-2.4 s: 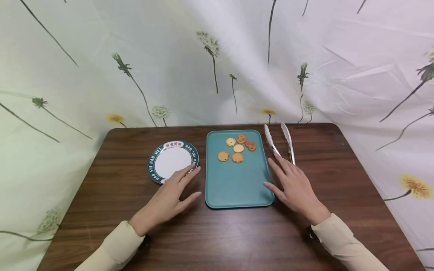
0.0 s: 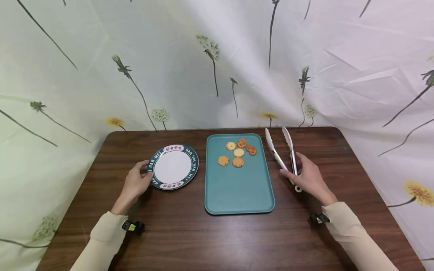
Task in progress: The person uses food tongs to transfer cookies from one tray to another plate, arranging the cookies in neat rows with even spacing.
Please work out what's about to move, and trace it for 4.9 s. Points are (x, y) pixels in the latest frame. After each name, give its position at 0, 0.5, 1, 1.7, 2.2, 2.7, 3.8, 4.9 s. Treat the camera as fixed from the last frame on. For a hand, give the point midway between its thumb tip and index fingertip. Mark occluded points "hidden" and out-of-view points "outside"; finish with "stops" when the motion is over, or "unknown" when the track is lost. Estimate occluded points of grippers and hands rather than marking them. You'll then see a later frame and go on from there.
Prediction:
metal food tongs: (285, 155) (285, 155) (285, 155) (284, 155) (284, 154) (285, 156) (277, 158) (274, 159)
right hand: (281, 161) (280, 159) (280, 159) (279, 160) (280, 160) (281, 160) (276, 164) (272, 164)

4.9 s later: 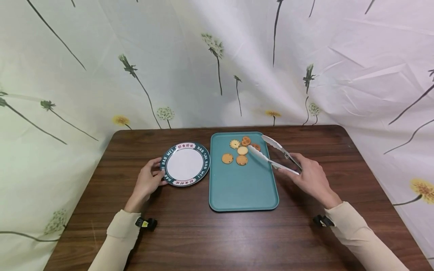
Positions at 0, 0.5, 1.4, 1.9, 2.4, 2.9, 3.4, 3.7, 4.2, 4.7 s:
right hand: (276, 162) (274, 162) (273, 163) (273, 161) (273, 160) (273, 160) (273, 161) (273, 161) (274, 159) (267, 157)

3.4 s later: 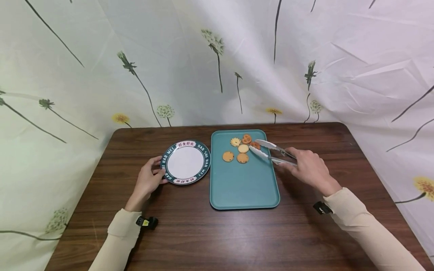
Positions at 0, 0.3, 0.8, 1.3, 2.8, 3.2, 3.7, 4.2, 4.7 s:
metal food tongs: (276, 154) (276, 154) (277, 153) (271, 151) (238, 154) (234, 154) (226, 154) (218, 155) (211, 153)
brown pretzel-shaped cookie: (256, 145) (255, 146) (256, 144) (249, 142) (217, 148) (213, 149) (204, 151) (197, 151) (191, 151)
right hand: (274, 158) (274, 159) (275, 156) (268, 155) (237, 157) (233, 157) (224, 157) (216, 157) (210, 156)

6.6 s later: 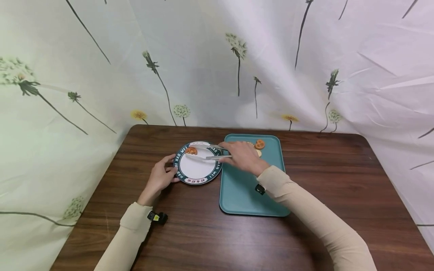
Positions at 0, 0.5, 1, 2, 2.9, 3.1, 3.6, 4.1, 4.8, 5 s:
metal food tongs: (212, 152) (212, 152) (212, 151) (213, 150) (238, 145) (244, 145) (258, 146) (270, 146) (276, 149) (279, 150)
right hand: (210, 153) (211, 152) (211, 152) (213, 151) (237, 148) (243, 148) (257, 150) (267, 150) (274, 152) (276, 154)

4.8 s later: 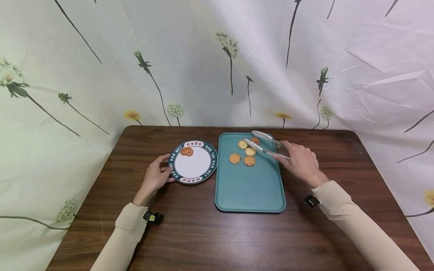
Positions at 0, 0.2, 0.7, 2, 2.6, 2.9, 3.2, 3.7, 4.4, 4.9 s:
metal food tongs: (270, 147) (272, 148) (277, 149) (276, 151) (276, 151) (276, 152) (276, 151) (276, 150) (267, 149) (256, 147)
brown pretzel-shaped cookie: (255, 142) (255, 142) (258, 142) (258, 142) (258, 141) (258, 141) (258, 141) (259, 140) (247, 138) (235, 138)
right hand: (267, 150) (269, 151) (275, 153) (273, 155) (274, 155) (274, 155) (275, 155) (274, 154) (264, 151) (254, 150)

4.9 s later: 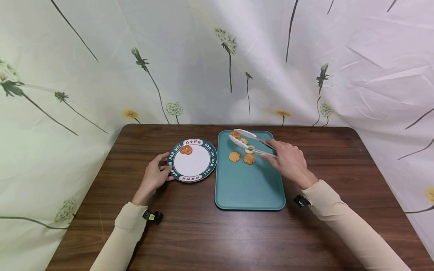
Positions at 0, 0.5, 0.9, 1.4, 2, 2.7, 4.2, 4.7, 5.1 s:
metal food tongs: (256, 145) (246, 146) (237, 148) (230, 151) (224, 152) (221, 153) (221, 152) (222, 152) (226, 148)
brown pretzel-shaped cookie: (235, 136) (224, 139) (215, 143) (210, 147) (205, 149) stops
right hand: (253, 148) (243, 150) (236, 152) (229, 154) (224, 155) (220, 156) (220, 155) (220, 155) (225, 152)

